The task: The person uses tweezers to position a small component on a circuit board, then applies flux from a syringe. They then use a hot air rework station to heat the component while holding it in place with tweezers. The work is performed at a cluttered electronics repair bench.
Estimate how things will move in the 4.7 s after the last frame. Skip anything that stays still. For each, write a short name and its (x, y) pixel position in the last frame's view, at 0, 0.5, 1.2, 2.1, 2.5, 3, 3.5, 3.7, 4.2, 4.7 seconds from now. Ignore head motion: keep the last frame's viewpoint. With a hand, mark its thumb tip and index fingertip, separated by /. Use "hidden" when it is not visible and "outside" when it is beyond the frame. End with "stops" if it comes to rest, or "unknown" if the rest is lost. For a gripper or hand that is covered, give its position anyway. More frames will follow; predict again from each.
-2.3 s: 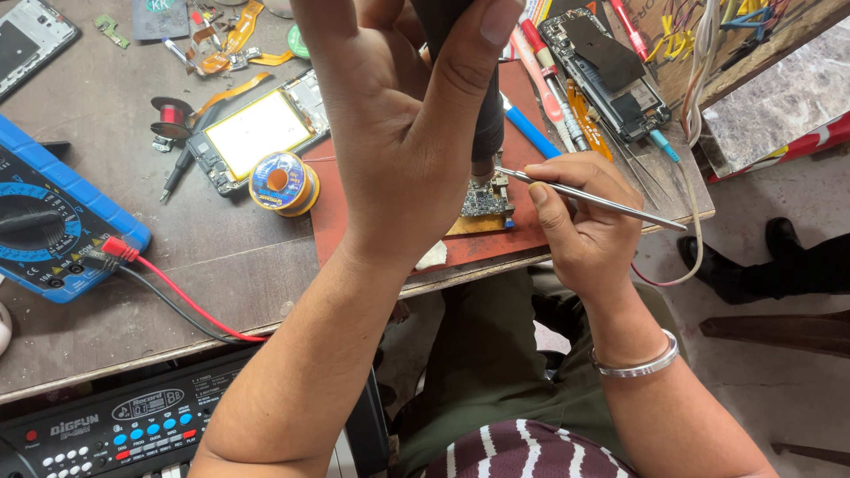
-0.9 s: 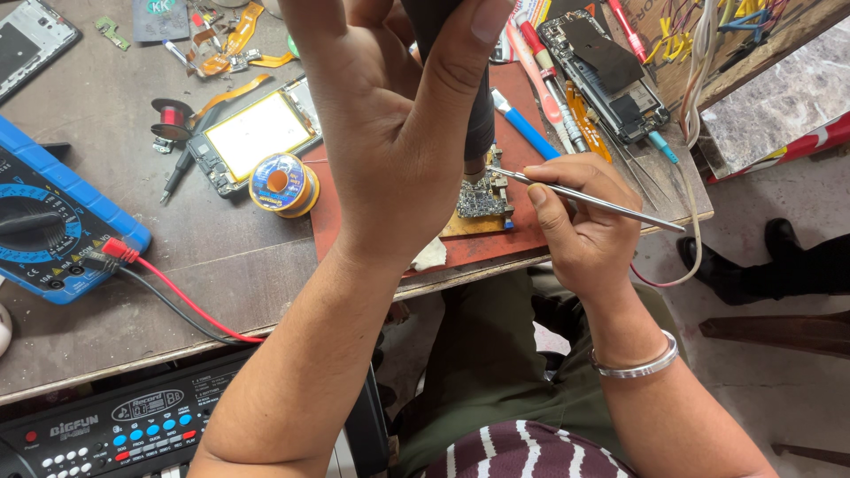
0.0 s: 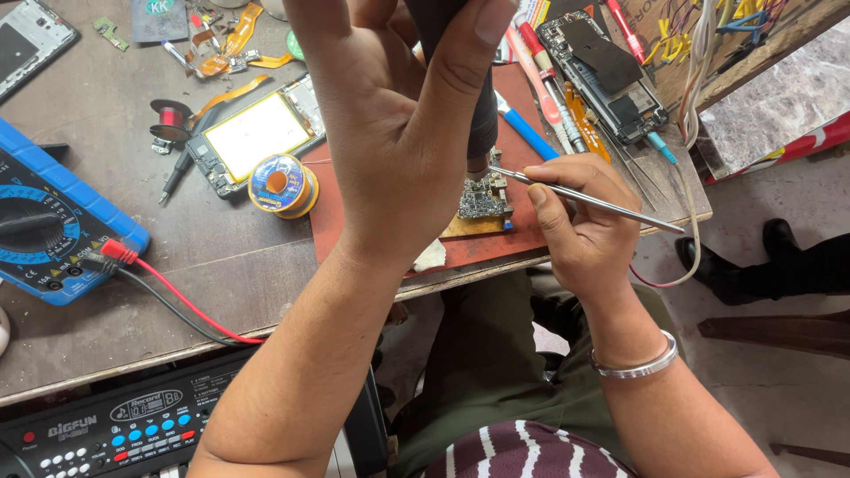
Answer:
black hot air gun: (434, 19) (433, 17) (420, 14) (431, 20) (446, 23) (444, 21) (451, 22) stops
left hand: (492, 12)/outside (489, 18)/outside (469, 8)/outside (481, 34)/outside (493, 37)/outside (495, 35)/outside (506, 27)/outside (509, 32)/outside (514, 43)/outside (512, 45)/outside

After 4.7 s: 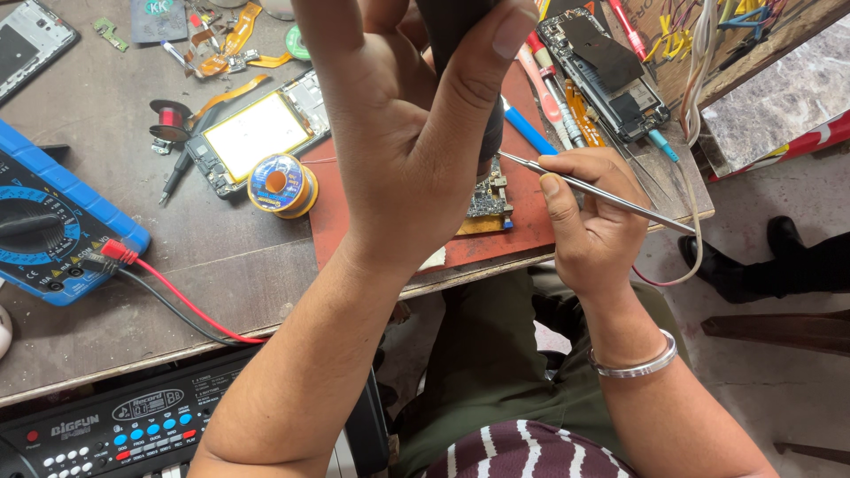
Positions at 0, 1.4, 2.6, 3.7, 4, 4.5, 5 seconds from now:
black hot air gun: (453, 24) outside outside outside outside outside outside
left hand: (509, 44)/outside (503, 26)/outside (511, 36)/outside (511, 33)/outside (521, 41)/outside (516, 33)/outside (521, 39)/outside

